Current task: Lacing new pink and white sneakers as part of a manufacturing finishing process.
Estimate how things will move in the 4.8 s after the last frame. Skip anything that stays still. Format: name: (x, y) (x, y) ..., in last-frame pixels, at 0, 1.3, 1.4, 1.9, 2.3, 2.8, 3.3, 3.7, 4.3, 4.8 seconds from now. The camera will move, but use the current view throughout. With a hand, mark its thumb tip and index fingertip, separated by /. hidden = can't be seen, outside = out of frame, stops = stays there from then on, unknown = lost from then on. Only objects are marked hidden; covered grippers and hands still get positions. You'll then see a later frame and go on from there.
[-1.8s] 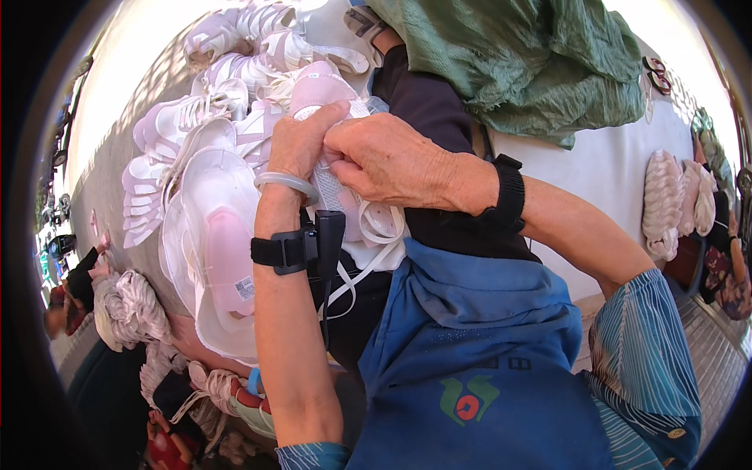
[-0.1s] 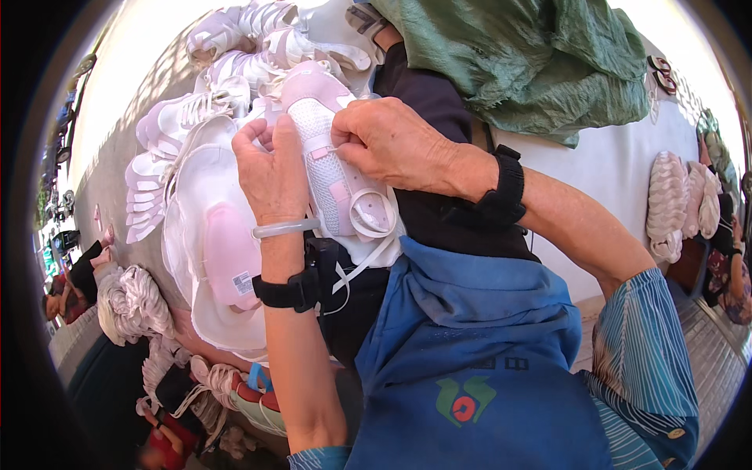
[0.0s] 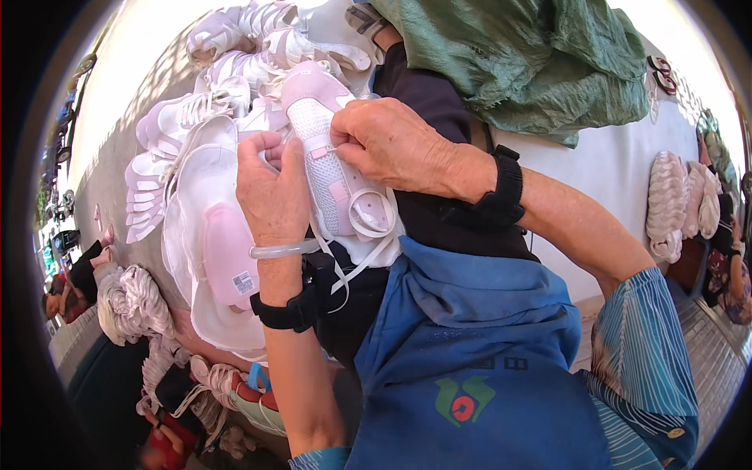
white shoelace: (370, 214) (366, 215) (365, 218) (363, 215) (353, 207) (305, 208) (313, 272) (315, 269) (321, 264) (258, 231)
left hand: (287, 132)/(276, 143) (309, 164)/(300, 157) (310, 165)/(301, 158) (308, 163)/(302, 153) (280, 183)/(274, 182) (272, 208)/(276, 196) (297, 275)/(305, 261) (324, 290)/(326, 280) (319, 300)/(342, 287) unknown
right hand: (342, 145)/(343, 141) (329, 154)/(323, 146) (325, 158)/(317, 150) (338, 149)/(337, 140) (342, 138)/(335, 127) (304, 284)/(305, 274) (310, 265)/(304, 245) (316, 288)/(301, 272) (359, 250)/(344, 233) (384, 253)/(380, 228)

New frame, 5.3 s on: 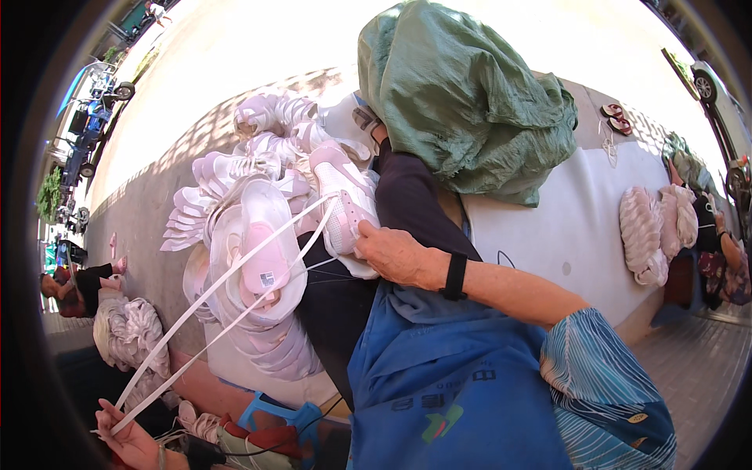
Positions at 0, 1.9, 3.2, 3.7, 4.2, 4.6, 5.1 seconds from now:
white shoelace: (264, 244) (233, 262) (305, 233) (368, 223) (364, 215) (374, 192) (350, 195)
right hand: (373, 258)/(369, 252) (369, 229)/(378, 216) (705, 100)/(693, 89) (404, 183)/(405, 180) (384, 251)/(396, 242) (429, 189)/(431, 187) (370, 200)/(368, 195)

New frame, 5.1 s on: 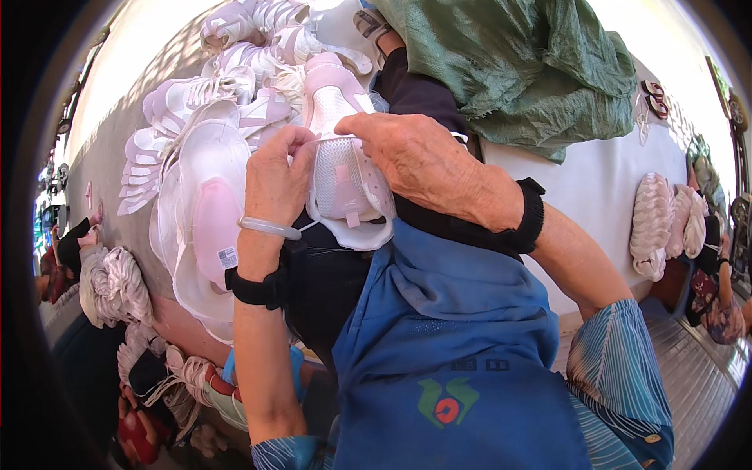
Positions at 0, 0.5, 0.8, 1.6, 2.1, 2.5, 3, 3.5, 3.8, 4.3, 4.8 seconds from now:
white shoelace: (335, 139) (330, 139) (330, 138) (331, 138) (333, 136) (334, 136) (332, 137) (342, 136) (366, 129) (384, 112) (389, 112)
left hand: (311, 145)/(307, 140) (286, 148)/(286, 138) (289, 168)/(291, 166) (295, 147)/(292, 145) (301, 140)/(294, 138) (307, 142)/(298, 134) (310, 166)/(298, 134) (315, 168)/(316, 139) (334, 159)/(315, 135) (339, 149)/(319, 131) (317, 163)/(301, 134)
right hand: (366, 151)/(363, 143) (369, 135)/(379, 138) (370, 132)/(378, 134) (364, 128)/(375, 134) (363, 128)/(375, 136) (359, 135)/(368, 138) (350, 174)/(370, 141) (363, 158)/(372, 137) (373, 153)/(384, 136) (377, 159)/(378, 145) (365, 160)/(354, 144)

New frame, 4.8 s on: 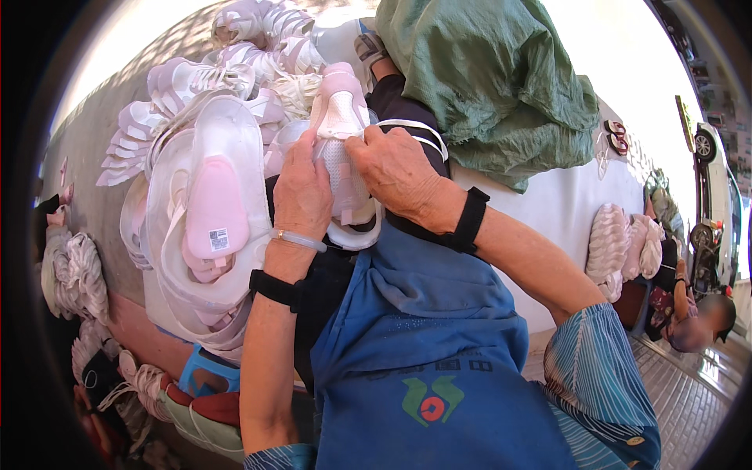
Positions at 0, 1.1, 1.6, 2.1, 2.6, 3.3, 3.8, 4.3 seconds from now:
white shoelace: (394, 125) (413, 127) (413, 127) (393, 129) (407, 129) (400, 128) (363, 135) (350, 124)
left hand: (320, 160)/(311, 130) (329, 165)/(319, 129) (326, 162)/(320, 128) (323, 162)/(315, 129) (315, 158)/(317, 133) (316, 156)/(323, 138) (318, 159)/(315, 143) (336, 218)/(333, 212)
right hand: (365, 164)/(358, 148) (360, 164)/(363, 159) (359, 157)/(360, 148) (332, 190)/(339, 183) (329, 145)/(341, 145) (332, 147)/(340, 143) (377, 224)/(394, 227) (369, 125)/(369, 129)

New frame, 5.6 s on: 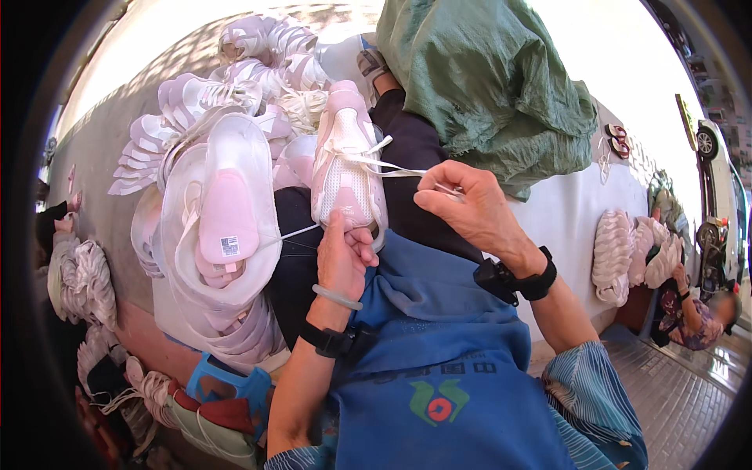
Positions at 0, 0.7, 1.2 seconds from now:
white shoelace: (382, 169) (401, 178) (404, 178)
left hand: (332, 211)/(358, 223) (314, 151)/(312, 152) (325, 158)/(322, 152)
right hand: (423, 196)/(427, 197) (348, 211)/(353, 205) (356, 241)/(354, 237)

